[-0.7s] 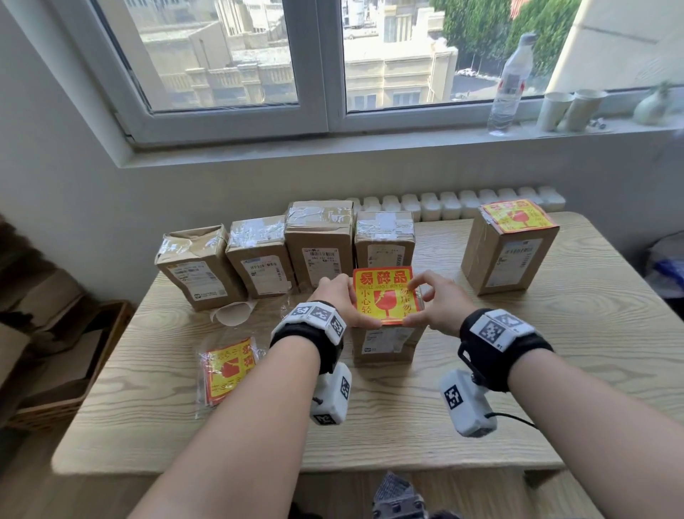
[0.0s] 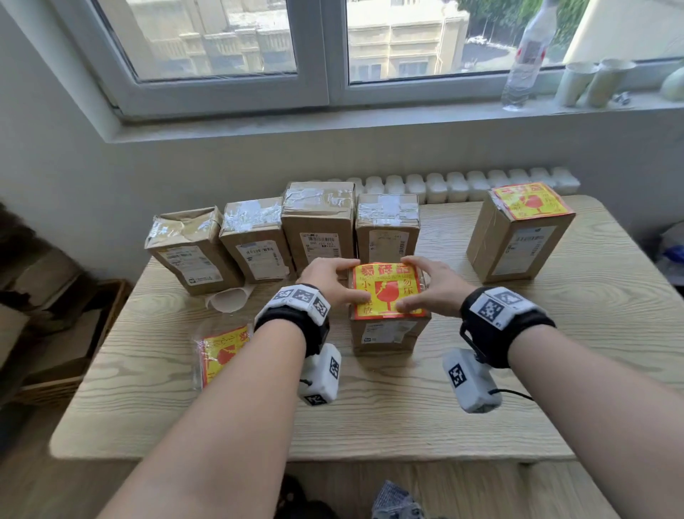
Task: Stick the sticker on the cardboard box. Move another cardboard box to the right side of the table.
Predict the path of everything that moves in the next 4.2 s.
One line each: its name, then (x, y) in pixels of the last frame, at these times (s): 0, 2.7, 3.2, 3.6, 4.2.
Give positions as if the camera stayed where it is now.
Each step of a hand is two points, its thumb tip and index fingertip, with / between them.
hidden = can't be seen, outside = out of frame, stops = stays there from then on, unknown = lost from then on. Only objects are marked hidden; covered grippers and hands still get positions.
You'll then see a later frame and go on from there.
medium cardboard box: (389, 318) (465, 238) stops
yellow and red fragile sticker: (387, 290) (469, 208) stops
small taped cardboard box: (387, 227) (387, 227) (390, 230) (396, 241) (400, 305)
left hand: (371, 296)/(359, 261) (404, 203)/(396, 211) (377, 222)/(361, 216) (375, 235)/(357, 209) (368, 286)/(360, 299)
right hand: (395, 306)/(403, 259) (466, 191)/(455, 188) (415, 226)/(412, 205) (414, 245)/(422, 215) (431, 289)/(431, 304)

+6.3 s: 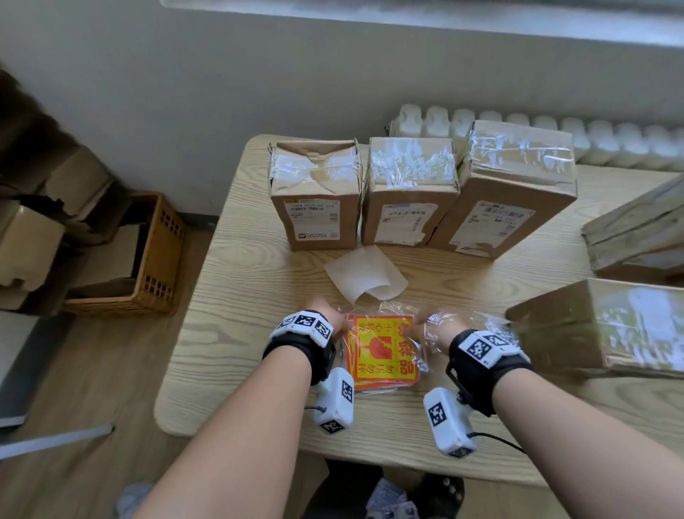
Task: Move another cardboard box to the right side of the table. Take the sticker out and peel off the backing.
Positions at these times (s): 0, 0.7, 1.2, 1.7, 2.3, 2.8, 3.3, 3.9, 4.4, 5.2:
clear plastic bag of stickers: (381, 349) (384, 352) (383, 357) (429, 392) stops
yellow and red fragile sticker: (381, 349) (385, 350) (440, 333) (547, 329) (621, 355) (633, 355) (616, 356) (613, 326) (602, 304) (484, 266)
white sticker backing paper: hidden hidden hidden hidden hidden hidden hidden (573, 305) (563, 280) (372, 276)
right hand: (409, 331)/(417, 334) (419, 344)/(426, 336) (460, 314)/(458, 315) (556, 276)/(553, 278) (610, 296)/(621, 292) (631, 288)/(637, 278) (622, 290)/(635, 279) (619, 284)/(637, 274) (590, 271)/(610, 271) (519, 247)/(500, 220)

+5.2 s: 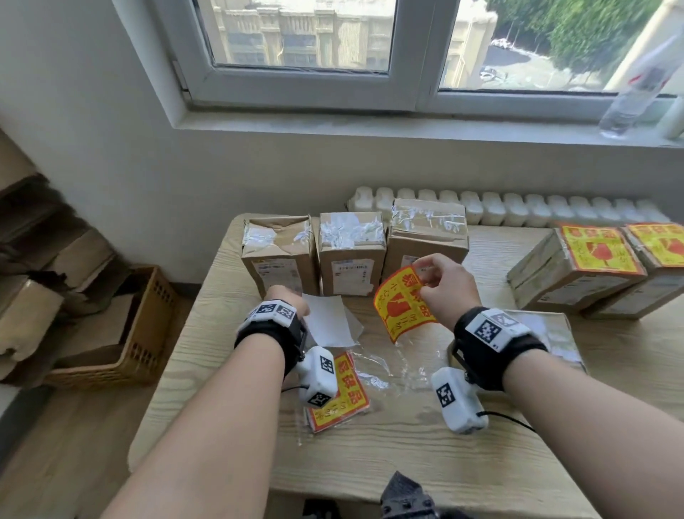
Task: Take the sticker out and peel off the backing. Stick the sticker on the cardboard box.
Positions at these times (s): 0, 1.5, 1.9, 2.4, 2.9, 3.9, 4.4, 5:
small taped cardboard box: (547, 340) (547, 340) (547, 340) (547, 340) (547, 340) (547, 340) (547, 340) (537, 377)
yellow and red fragile sticker: (403, 303) (534, 301) (555, 310) (538, 326) (535, 338) (539, 342) (520, 339) (527, 338)
left hand: (306, 310)/(300, 303) (499, 318)/(498, 301) (530, 332)/(527, 303) (529, 350)/(518, 318) (521, 364)/(513, 330) (530, 351)/(497, 333) (528, 347)/(514, 306) (513, 347)/(475, 297)
right hand: (429, 288)/(412, 268) (564, 323)/(574, 315) (585, 334)/(594, 323) (567, 358)/(563, 326) (563, 362)/(559, 335) (567, 352)/(592, 352) (538, 348)/(530, 308) (549, 348)/(559, 304)

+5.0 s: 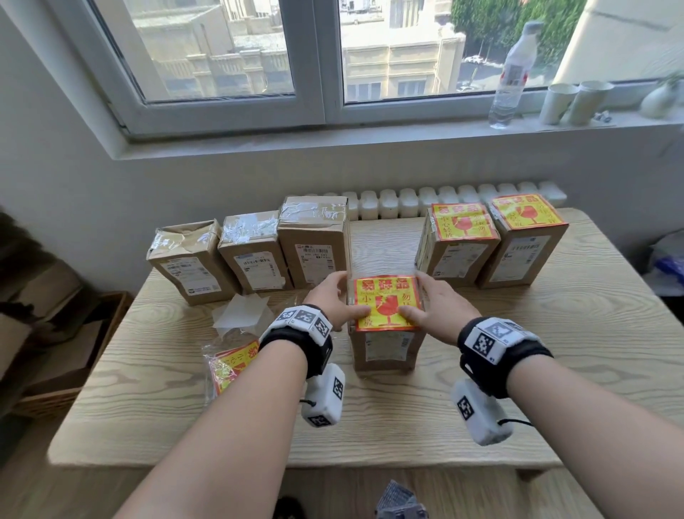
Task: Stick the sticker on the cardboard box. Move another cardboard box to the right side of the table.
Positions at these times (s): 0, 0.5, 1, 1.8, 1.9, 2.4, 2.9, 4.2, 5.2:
small taped cardboard box: (386, 332) (396, 307) (393, 261) (400, 249) stops
large taped cardboard box: (315, 239) (315, 239) (315, 239) (315, 239) (315, 239) (315, 239) (315, 237) (383, 294) (424, 318)
yellow and red fragile sticker: (386, 302) (394, 277) (394, 240) (401, 226) stops
left hand: (370, 310)/(348, 273) (377, 293)/(366, 291) (377, 250)/(364, 250) (383, 233)/(374, 251) (378, 238)/(372, 251) (295, 237)/(309, 234) (284, 221)/(279, 209) (348, 246)/(338, 252) (376, 277)/(371, 277)
right hand: (398, 307)/(416, 270) (417, 291)/(419, 282) (419, 257)/(423, 241) (425, 243)/(424, 229) (422, 244)/(421, 230) (381, 245)/(375, 246) (332, 224)/(342, 214) (413, 248)/(421, 245) (443, 277)/(444, 264)

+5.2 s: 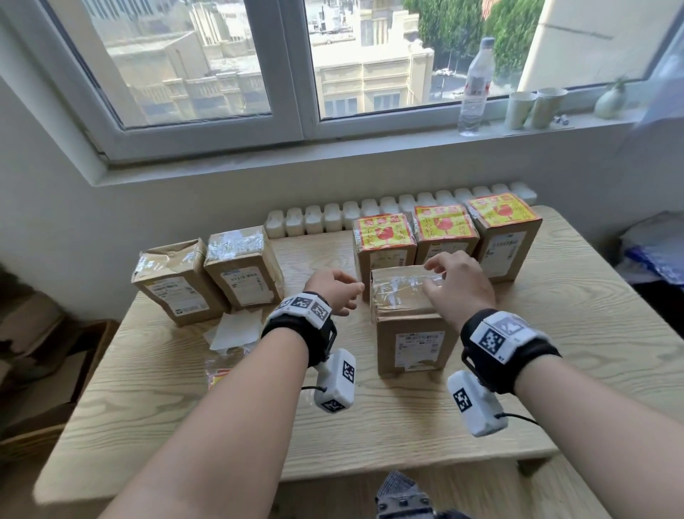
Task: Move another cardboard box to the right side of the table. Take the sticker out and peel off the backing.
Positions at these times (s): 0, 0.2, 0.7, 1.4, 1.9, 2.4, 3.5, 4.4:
large taped cardboard box: (411, 319) (401, 310) stops
clear plastic bag of stickers: (219, 375) (219, 375) (219, 375) (244, 385) (244, 368) (233, 359) (217, 373) (217, 373)
yellow and red fragile sticker: hidden hidden (227, 393) (247, 386) (251, 370) (254, 359) (278, 335) (233, 329)
left hand: (363, 283)/(357, 283) (317, 280)/(320, 280) (206, 342)/(214, 341) (243, 380)/(229, 379) (245, 366)/(250, 356) (243, 354)/(248, 346) (231, 344)/(218, 332) (244, 289)/(251, 293)
right hand: (426, 278)/(426, 265) (368, 273)/(365, 268) (293, 332)/(291, 327) (289, 378)/(291, 380) (298, 378)/(293, 367) (280, 355)/(292, 358) (308, 305)/(301, 304) (258, 295)/(251, 300)

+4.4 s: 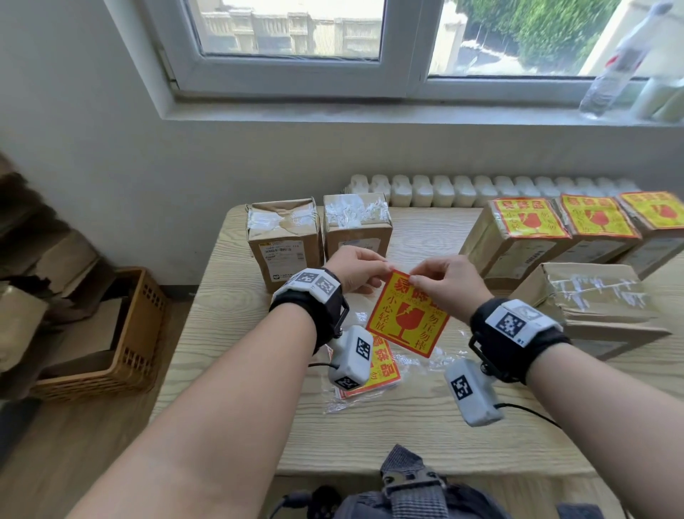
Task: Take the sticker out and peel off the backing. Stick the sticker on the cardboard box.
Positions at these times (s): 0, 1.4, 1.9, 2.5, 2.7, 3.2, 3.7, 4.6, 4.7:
yellow and red fragile sticker: (408, 315) (400, 315) (392, 302) (399, 289) (399, 288) (396, 286) (389, 299) (544, 251) (584, 249)
white sticker backing paper: hidden (392, 289) (385, 293) (348, 292) (341, 295) (337, 304) stops
left hand: (391, 265)/(392, 271) (390, 279)/(391, 274) (390, 286)/(386, 281) (345, 292)/(344, 272) (328, 298)/(320, 279) (321, 288)/(306, 280) (382, 281)/(375, 278) (489, 246)/(481, 245) (515, 249)/(509, 248)
right hand: (410, 275)/(405, 280) (398, 285)/(397, 282) (399, 282)/(399, 281) (413, 286)/(405, 260) (416, 284)/(407, 253) (417, 279)/(405, 247) (405, 287)/(394, 255) (562, 262)/(567, 233) (590, 262)/(604, 245)

